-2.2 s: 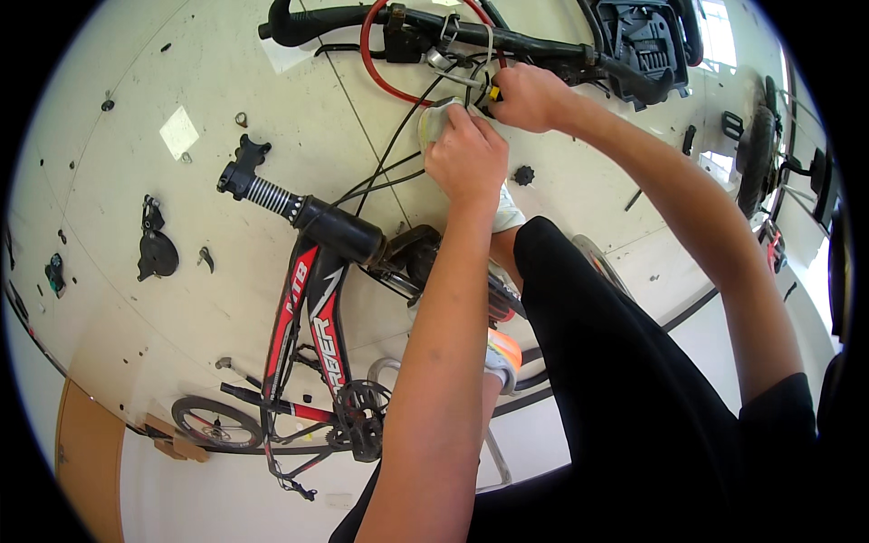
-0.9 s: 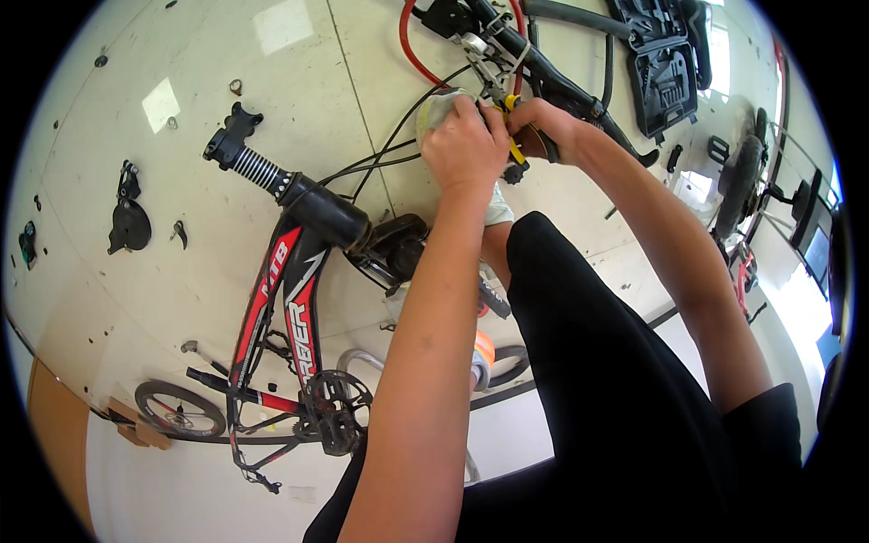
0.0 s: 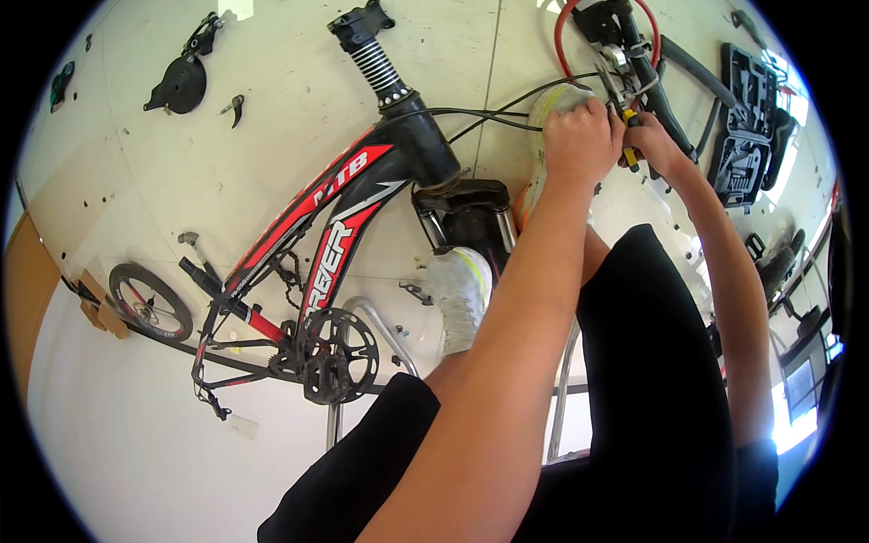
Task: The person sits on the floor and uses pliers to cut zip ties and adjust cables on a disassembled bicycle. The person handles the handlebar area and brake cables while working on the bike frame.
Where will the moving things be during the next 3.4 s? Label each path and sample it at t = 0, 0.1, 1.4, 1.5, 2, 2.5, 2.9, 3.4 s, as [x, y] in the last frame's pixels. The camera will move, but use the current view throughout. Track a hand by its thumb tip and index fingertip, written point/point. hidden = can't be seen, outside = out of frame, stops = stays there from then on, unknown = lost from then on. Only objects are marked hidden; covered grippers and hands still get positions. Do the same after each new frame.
yellow and black pliers: [626, 117] [628, 120] [634, 113] [637, 115] [638, 108] [631, 102] [632, 92] [644, 90]
right hand: [621, 136]/[619, 134] [620, 136]/[618, 131] [581, 116]/[584, 112] [583, 116]/[585, 111] [629, 124]/[634, 122] [651, 121]/[646, 114] [652, 108]/[657, 105] [664, 104]/[671, 106]

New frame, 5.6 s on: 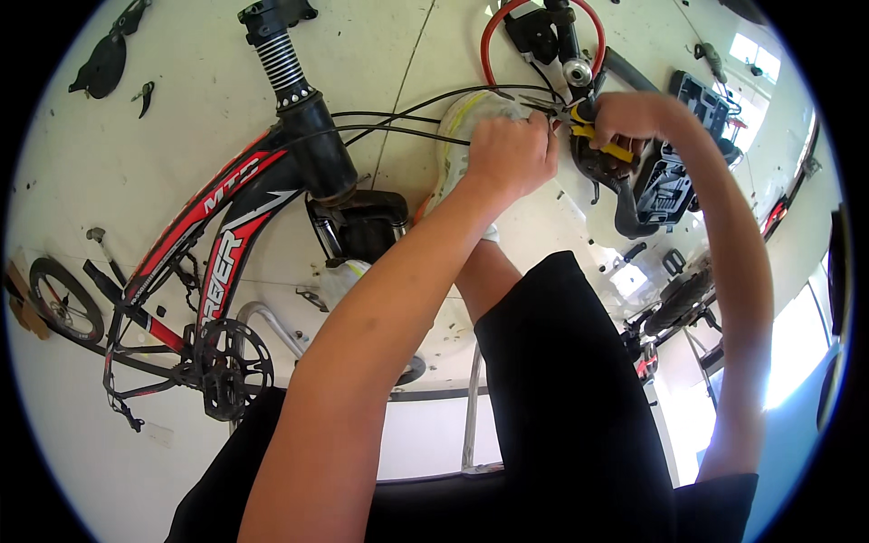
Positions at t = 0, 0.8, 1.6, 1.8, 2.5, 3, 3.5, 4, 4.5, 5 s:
yellow and black pliers: [578, 117] [555, 138] [564, 124] [557, 132] [562, 118] [557, 140] [553, 160] [548, 188] [561, 143] [561, 130]
black bicycle cable: [448, 138] [443, 136] [442, 138] [444, 136] [439, 133] [442, 128] [429, 125] [537, 87] [544, 90] [552, 97]
left hand: [548, 136]/[531, 140] [542, 130]/[526, 139] [541, 128]/[523, 134] [541, 131]/[524, 132] [540, 131]/[518, 124] [547, 119]/[524, 125] [540, 113]/[537, 108] [548, 99]/[555, 98] [553, 98]/[554, 101] [557, 99]/[548, 110]
right hand: [598, 139]/[603, 138] [548, 158]/[550, 174] [577, 153]/[572, 151] [554, 162]/[552, 168] [573, 148]/[570, 150] [553, 173]/[549, 168] [547, 191]/[542, 177] [545, 214]/[544, 206] [561, 175]/[546, 169] [563, 156]/[539, 152]

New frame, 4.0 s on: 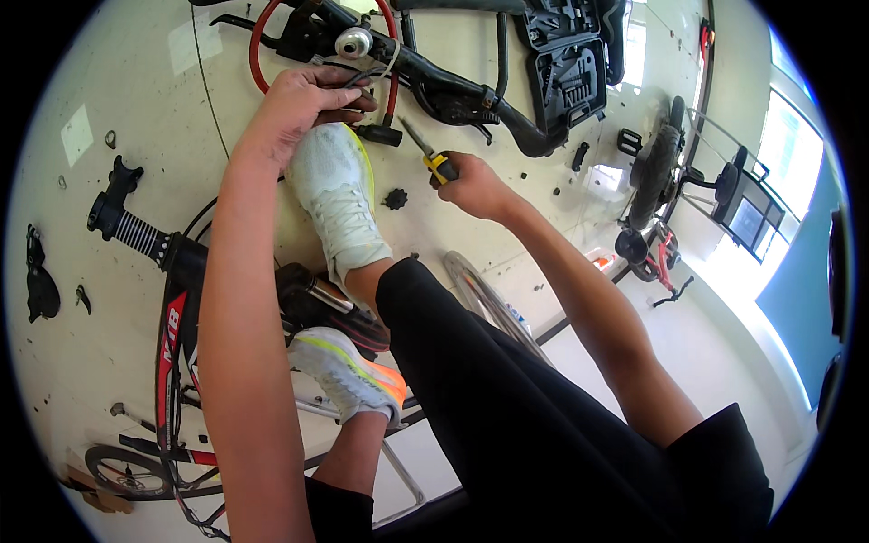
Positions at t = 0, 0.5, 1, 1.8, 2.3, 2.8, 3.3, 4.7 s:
yellow and black pliers: [434, 162] [404, 118] [393, 108] [385, 106] [385, 94] [387, 106] [395, 93] [402, 90]
black bicycle cable: [339, 90] [345, 88] [354, 89] [349, 96] [351, 94] [350, 96] [356, 96] [273, 183]
left hand: [355, 93]/[366, 84] [356, 89]/[366, 88] [358, 89]/[361, 103] [359, 89]/[362, 98] [362, 91]/[363, 99] [366, 98]/[362, 100] [367, 102]/[363, 103] [366, 122]/[360, 123]
right hand: [444, 189]/[443, 180] [419, 150]/[409, 151] [407, 132]/[390, 141] [401, 140]/[392, 135] [399, 118]/[389, 104] [391, 128]/[385, 126] [419, 103]/[420, 129] [429, 102]/[451, 125]

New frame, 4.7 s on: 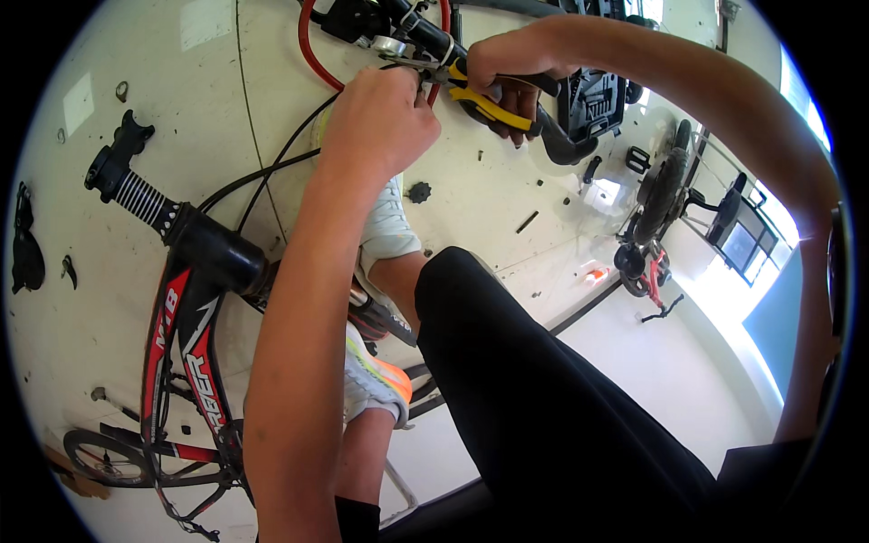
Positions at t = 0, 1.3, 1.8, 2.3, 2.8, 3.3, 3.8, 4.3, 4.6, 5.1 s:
yellow and black pliers: [458, 80] [463, 85] [467, 83] [464, 83] [456, 90] [448, 99] [446, 98] [440, 103] [434, 113] [414, 124]
black bicycle cable: [304, 156] [314, 171] [327, 175] [334, 177] [328, 176] [323, 169] [327, 164] [319, 165] [313, 167] [317, 212]
left hand: [417, 106]/[408, 106] [418, 117]/[409, 112] [416, 128]/[416, 120] [429, 122]/[420, 117] [418, 131]/[411, 121] [405, 136]/[402, 122] [409, 135]/[408, 124] [406, 129]/[405, 125] [407, 121]/[399, 129] [394, 115]/[399, 130]
right hand: [488, 97]/[498, 123] [497, 98]/[506, 122] [492, 70]/[511, 95] [492, 73]/[505, 94] [498, 108]/[480, 105] [477, 120]/[485, 127] [448, 103]/[468, 114] [450, 122]/[459, 133] [452, 133]/[462, 143] [424, 158]/[431, 145]

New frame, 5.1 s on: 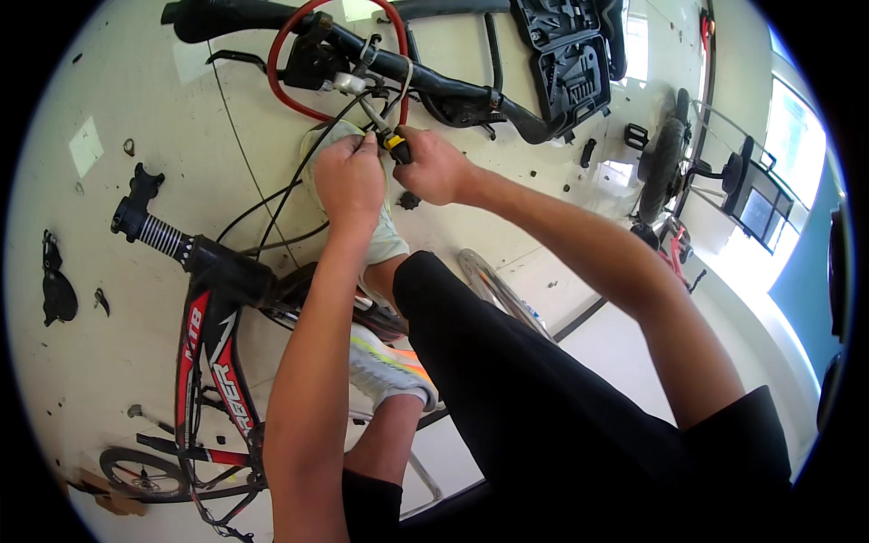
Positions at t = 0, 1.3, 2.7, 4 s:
yellow and black pliers: [390, 140] [381, 167] [421, 169] [439, 219]
black handlebar with bell and red cable lock: [396, 69] [396, 69] [396, 69] [412, 156]
black bicycle cable: [312, 232] [327, 196] [400, 189] [414, 225]
left hand: [366, 136]/[375, 148] outside outside outside
right hand: [403, 169]/[409, 156] [395, 186]/[403, 171] [455, 183]/[434, 138] [449, 226]/[462, 227]

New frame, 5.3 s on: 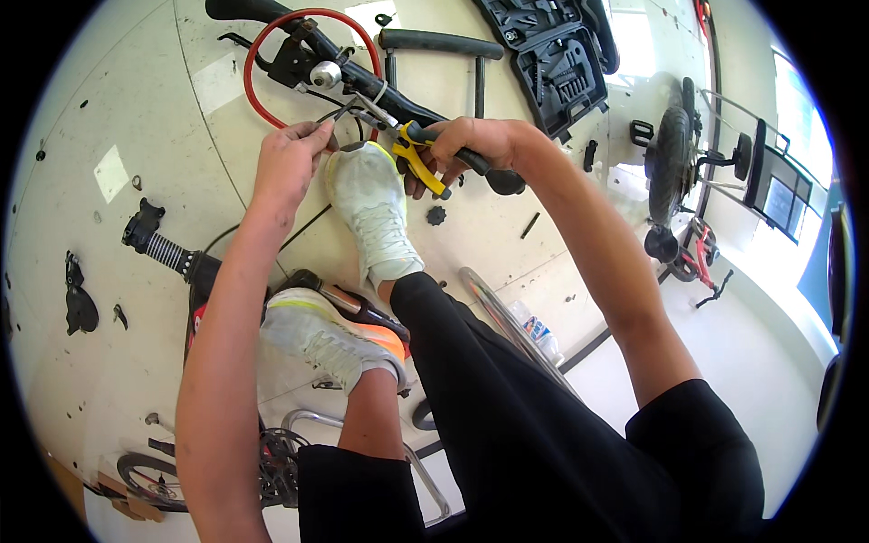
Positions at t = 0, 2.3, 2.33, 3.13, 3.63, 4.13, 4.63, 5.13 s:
yellow and black pliers: [406, 140] [352, 146] [354, 145] [352, 147] [355, 130] [355, 132] [330, 133] [341, 127]
black bicycle cable: [326, 119] [228, 193] [231, 191] [232, 207] [229, 212] [263, 183] [240, 182] [230, 190]
left hand: [332, 120]/[335, 144] [326, 123]/[322, 123] [327, 123]/[322, 125] [334, 130]/[323, 133] [333, 119]/[324, 130] [338, 117]/[349, 129] [305, 129]/[318, 127] [316, 128]/[332, 130]
right hand: [436, 160]/[408, 176] [351, 174]/[338, 170] [354, 174]/[341, 171] [345, 170]/[336, 173] [362, 158]/[353, 150] [354, 156]/[337, 146] [333, 152]/[321, 146] [358, 154]/[341, 150]

